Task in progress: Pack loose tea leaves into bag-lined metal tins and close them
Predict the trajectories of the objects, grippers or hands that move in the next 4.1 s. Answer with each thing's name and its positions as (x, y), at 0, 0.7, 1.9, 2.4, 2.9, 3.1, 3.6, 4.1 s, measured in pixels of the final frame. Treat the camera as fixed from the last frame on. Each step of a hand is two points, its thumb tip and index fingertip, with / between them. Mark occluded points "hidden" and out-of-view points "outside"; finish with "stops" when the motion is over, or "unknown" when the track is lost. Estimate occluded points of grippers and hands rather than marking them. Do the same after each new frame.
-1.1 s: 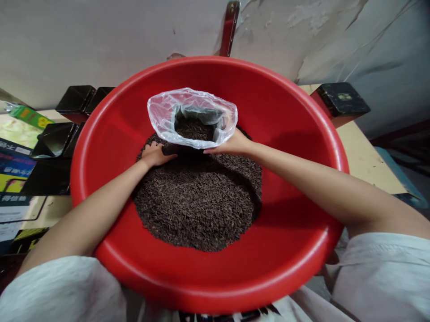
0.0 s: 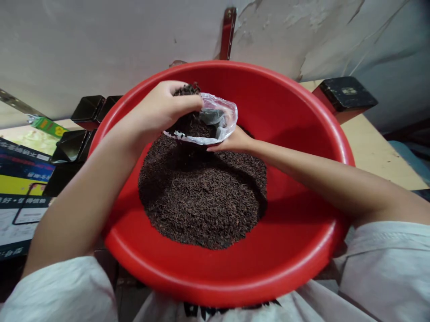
clear plastic liner bag: (207, 118) (192, 117) (201, 127) (190, 123) (194, 119) (194, 119) (193, 120) (201, 127)
left hand: (202, 107)/(197, 110) (221, 184)/(219, 166) (205, 123)/(202, 106) (195, 182)/(189, 167) (185, 194)/(186, 175) (181, 181)/(178, 171) (198, 174)/(199, 164) (213, 111)/(205, 103)

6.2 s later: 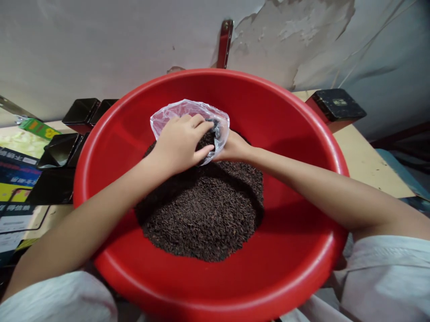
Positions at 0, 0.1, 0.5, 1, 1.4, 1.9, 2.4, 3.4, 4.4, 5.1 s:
red square metal tea tin: (204, 143) (196, 138) (194, 143) (196, 142) (198, 141) (196, 143) (200, 138) (198, 142) (198, 130) (205, 143)
clear plastic liner bag: (198, 123) (190, 125) (189, 131) (193, 129) (189, 118) (190, 128) (194, 125) (195, 131) (212, 85) (198, 112)
left hand: (213, 149)/(212, 132) (220, 176)/(215, 172) (215, 198)/(204, 163) (214, 186)/(206, 175) (221, 148)/(210, 141) (210, 169)/(200, 141) (207, 148)/(202, 140) (208, 203)/(204, 190) (174, 99)/(160, 61) (199, 153)/(202, 134)
right hand: (205, 160)/(200, 126) (204, 160)/(202, 128) (205, 162)/(200, 126) (205, 160)/(200, 123) (203, 160)/(199, 129) (202, 162)/(201, 123) (202, 161)/(204, 114) (204, 162)/(202, 120) (211, 132)/(221, 108) (216, 145)/(213, 100)

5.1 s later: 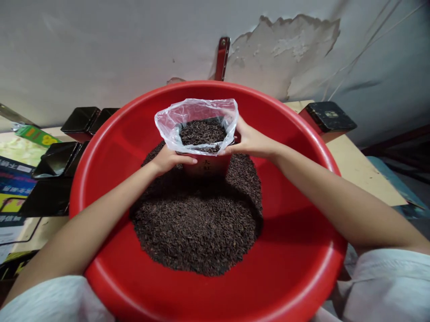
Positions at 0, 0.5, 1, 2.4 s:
red square metal tea tin: (204, 154) (208, 159) (209, 162) (213, 159)
clear plastic liner bag: (197, 123) (199, 129) (211, 144) (215, 142)
left hand: (198, 164)/(200, 144) (197, 176)/(198, 147) (205, 184)/(208, 162) (208, 180)/(212, 151)
right hand: (214, 157)/(211, 112) (226, 128)/(229, 134) (214, 175)/(210, 170) (223, 160)/(234, 155)

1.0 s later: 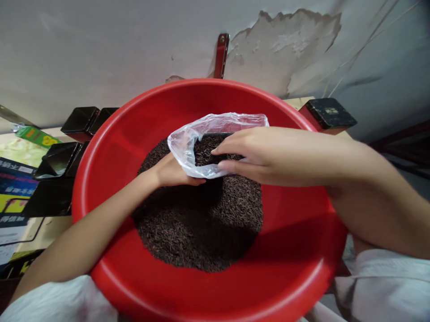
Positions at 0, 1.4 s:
left hand: (205, 182)/(208, 161) (208, 179)/(212, 150)
right hand: (215, 174)/(211, 168) (223, 159)/(234, 154)

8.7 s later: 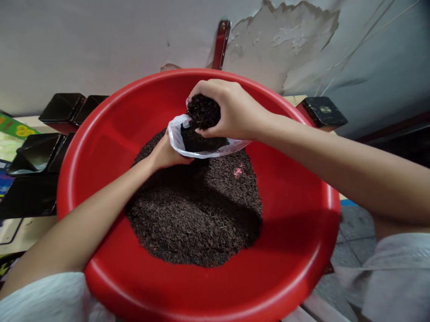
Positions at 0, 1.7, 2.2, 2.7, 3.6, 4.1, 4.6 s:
red square metal tea tin: hidden (203, 147) (204, 147) (203, 147) (205, 152) (199, 143) (197, 140)
clear plastic liner bag: hidden (212, 125) (213, 125) (203, 131) (214, 131) (203, 118) (190, 99)
right hand: (199, 132)/(191, 112) (200, 181)/(200, 169) (204, 187)/(201, 182) (219, 122)/(218, 120) (205, 143)/(207, 146) (192, 127)/(196, 132) (198, 103)/(204, 118)

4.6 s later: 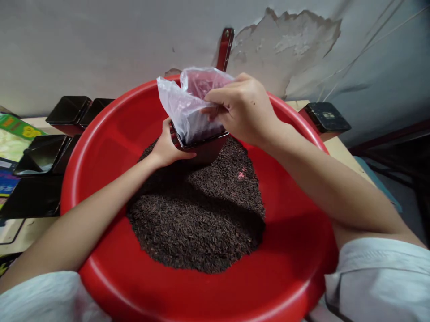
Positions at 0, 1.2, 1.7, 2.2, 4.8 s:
red square metal tea tin: (200, 143) (211, 158) (209, 154) (207, 151) hidden
clear plastic liner bag: (194, 104) (219, 148) (231, 163) (213, 128) hidden
left hand: (196, 155)/(180, 117) (195, 173)/(200, 142) unknown
right hand: (203, 108)/(208, 123) (247, 134)/(222, 127) (242, 110)/(242, 123) unknown

